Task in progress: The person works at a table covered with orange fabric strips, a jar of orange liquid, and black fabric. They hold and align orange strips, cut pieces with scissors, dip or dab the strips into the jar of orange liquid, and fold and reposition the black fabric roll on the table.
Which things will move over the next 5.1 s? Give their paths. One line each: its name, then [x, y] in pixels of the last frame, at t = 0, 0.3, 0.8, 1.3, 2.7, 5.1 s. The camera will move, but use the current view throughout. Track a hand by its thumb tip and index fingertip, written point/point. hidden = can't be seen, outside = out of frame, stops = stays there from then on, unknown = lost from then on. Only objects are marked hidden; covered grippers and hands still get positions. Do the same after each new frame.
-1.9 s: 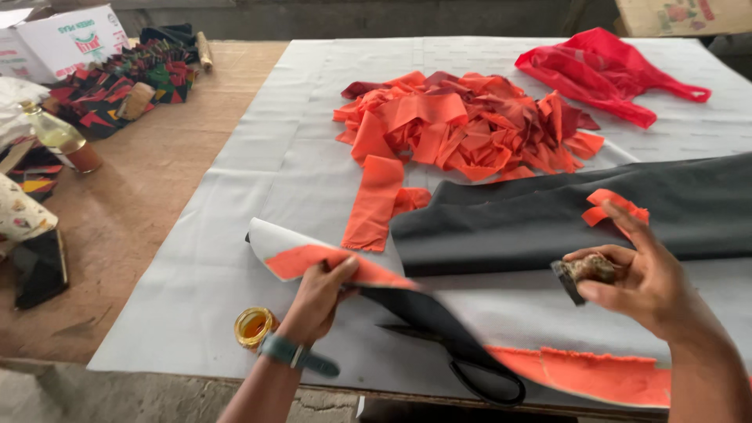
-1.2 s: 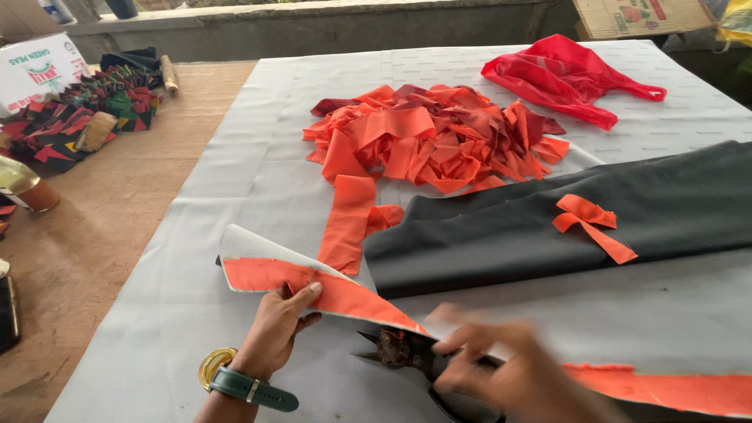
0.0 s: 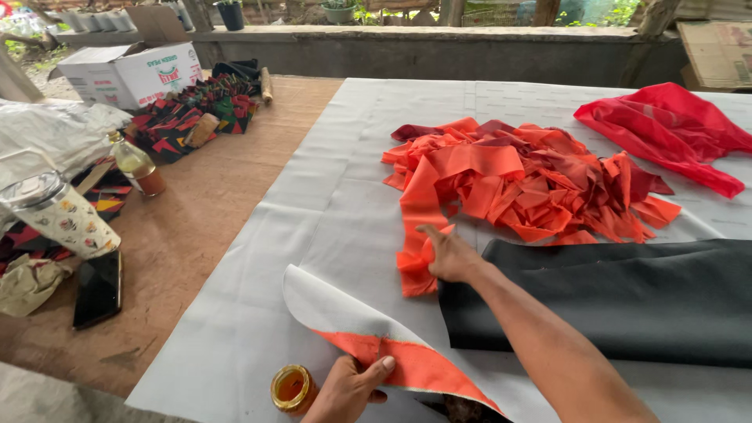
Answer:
white and black sheet with orange trim: [394, 352] [392, 349] [401, 348] [407, 339] [439, 320] hidden
long wide orange fabric strip: [423, 217] [450, 188] [452, 215] [447, 193] [451, 231] [510, 197]
left hand: [389, 356]/[388, 366] [388, 351]/[394, 356] [399, 348]/[405, 354] [407, 339]/[411, 339] [440, 303]/[450, 315] unknown
right hand: [432, 266]/[418, 221] [464, 195]/[463, 146] [491, 210]/[502, 179] [474, 231]/[481, 170] [507, 307]/[502, 234] outside

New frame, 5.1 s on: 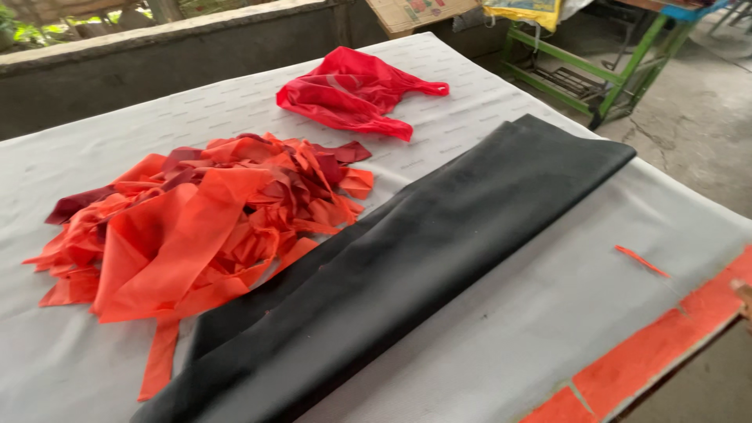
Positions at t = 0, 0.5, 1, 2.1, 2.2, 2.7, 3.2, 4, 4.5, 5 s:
white and black sheet with orange trim: hidden [605, 348] [558, 385] hidden hidden hidden hidden hidden hidden hidden
right hand: [707, 258]/[693, 277] [700, 304]/outside [674, 218]/outside outside/[359, 357] outside outside outside outside outside [98, 351]/[97, 280]

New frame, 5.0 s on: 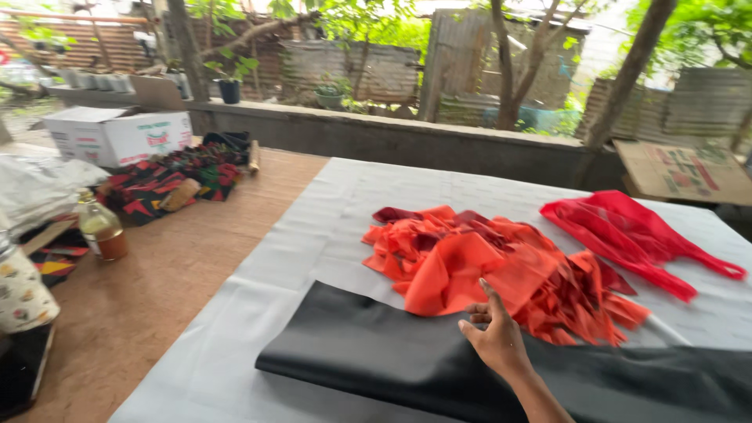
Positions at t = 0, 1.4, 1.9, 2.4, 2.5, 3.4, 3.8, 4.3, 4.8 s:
long wide orange fabric strip: [470, 273] [475, 289] [370, 225] [345, 276] [336, 277] stops
orange fabric strip: hidden hidden hidden hidden hidden [488, 267] [445, 342] [450, 361] [450, 361]
small orange fabric piece: hidden hidden hidden hidden hidden [502, 268] [478, 345] [496, 378] [496, 378]
left hand: [318, 392]/[298, 381] [459, 289]/[451, 284] [361, 172]/[353, 176] [378, 228]/[375, 221] [401, 230]/[396, 228] [508, 273]/[495, 273] [477, 324]/[448, 310] [457, 254]/[430, 240] [473, 265]/[470, 252]
right hand: [461, 323]/[484, 278] [544, 351]/[566, 313] [548, 331]/[579, 296] [548, 325]/[576, 303] [549, 324]/[585, 295] [565, 321]/[599, 294] [584, 328]/[621, 302] [585, 318]/[619, 289] [598, 350]/[616, 313]

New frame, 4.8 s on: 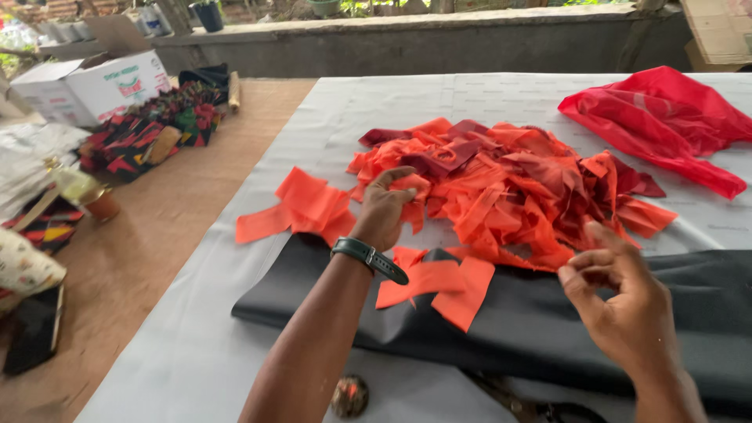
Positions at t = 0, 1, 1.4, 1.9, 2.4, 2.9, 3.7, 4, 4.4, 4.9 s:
black-handled scissors: [523, 407] outside outside outside outside outside outside outside outside outside
small glass jar of orange liquid: [288, 396] [288, 396] [288, 396] [288, 396] [288, 396] [288, 396] [303, 385] stops
short orange fabric rectangle: [409, 188] [437, 406] [437, 405] outside outside [168, 407] outside stops
orange fabric strip: [419, 282] [419, 282] [419, 282] [419, 282] [419, 282] [419, 282] [419, 282] [419, 282] [419, 278] [474, 278]
left hand: [418, 183]/[416, 166] outside outside outside outside outside outside/[260, 398] outside/[268, 373] [435, 296]/[437, 284] [482, 316]/[464, 291]
right hand: [562, 273]/[591, 226] outside outside outside outside outside outside/[551, 418] outside/[555, 408] outside/[557, 392] outside/[551, 387]

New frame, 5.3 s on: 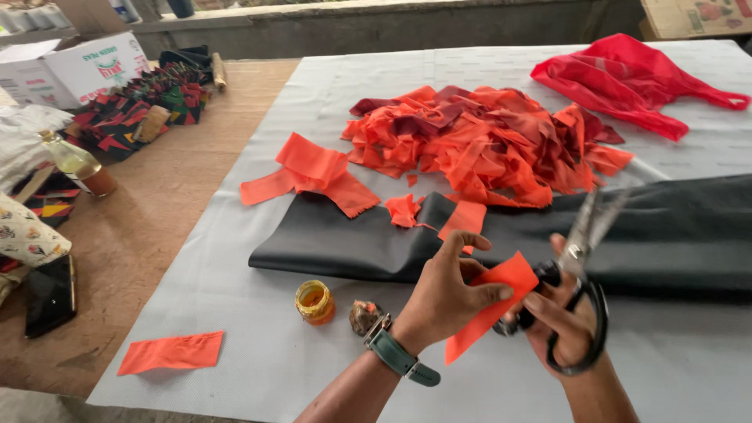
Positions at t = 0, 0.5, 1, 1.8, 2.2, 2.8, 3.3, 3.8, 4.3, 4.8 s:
black-handled scissors: [575, 258] [614, 279] [587, 256] [555, 270] [520, 282] [533, 293] [577, 307] [496, 361] [498, 367] [506, 366]
orange fabric strip: [493, 303] [518, 339] [507, 319] [480, 347] [465, 331] [451, 316] [439, 254] [441, 242] [442, 263] [458, 285]
left hand: [509, 296]/[482, 247] [477, 369]/[457, 318] [475, 345]/[473, 331] [470, 329]/[481, 332] [450, 339]/[444, 339] [456, 325]/[453, 311] [457, 281]/[454, 246] [464, 268]/[453, 219] [466, 295]/[453, 231] [479, 326]/[467, 243]
right hand: [538, 305]/[549, 243] [566, 334]/[572, 248] [540, 302]/[556, 239] [547, 313]/[535, 263] [478, 320]/[514, 259] [484, 334]/[508, 267] [554, 337]/[536, 279] [486, 404]/[471, 352] [484, 406]/[480, 365] [486, 401]/[488, 371]

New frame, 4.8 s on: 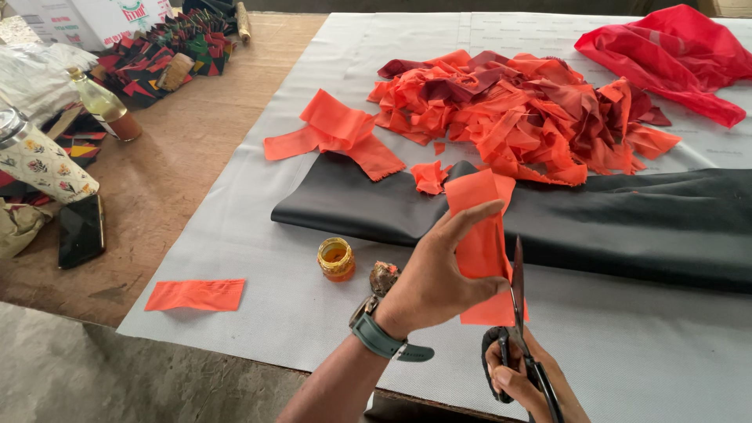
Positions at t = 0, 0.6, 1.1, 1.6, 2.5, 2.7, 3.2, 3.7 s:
black-handled scissors: [518, 335] [520, 340] [520, 333] [525, 327] [532, 325] [529, 324] [545, 284] [518, 285]
orange fabric strip: [483, 247] [485, 249] [488, 254] [494, 258] [501, 274] [496, 273] [413, 314] [292, 315]
orange fabric offcut: hidden hidden hidden hidden hidden hidden [532, 247] [493, 246]
left hand: [502, 289]/[498, 203] [506, 292]/[497, 200] [510, 273]/[506, 211] [516, 290]/[503, 217] [522, 311]/[510, 237] [516, 310]/[503, 235] [428, 320]/[405, 269] [313, 317]/[258, 273]
right hand: [496, 365]/[498, 339] [499, 371]/[499, 345] [501, 367]/[495, 335] [506, 360]/[508, 348] [505, 349]/[507, 347] [500, 341]/[502, 327] [520, 319]/[517, 294] [499, 320]/[497, 296]

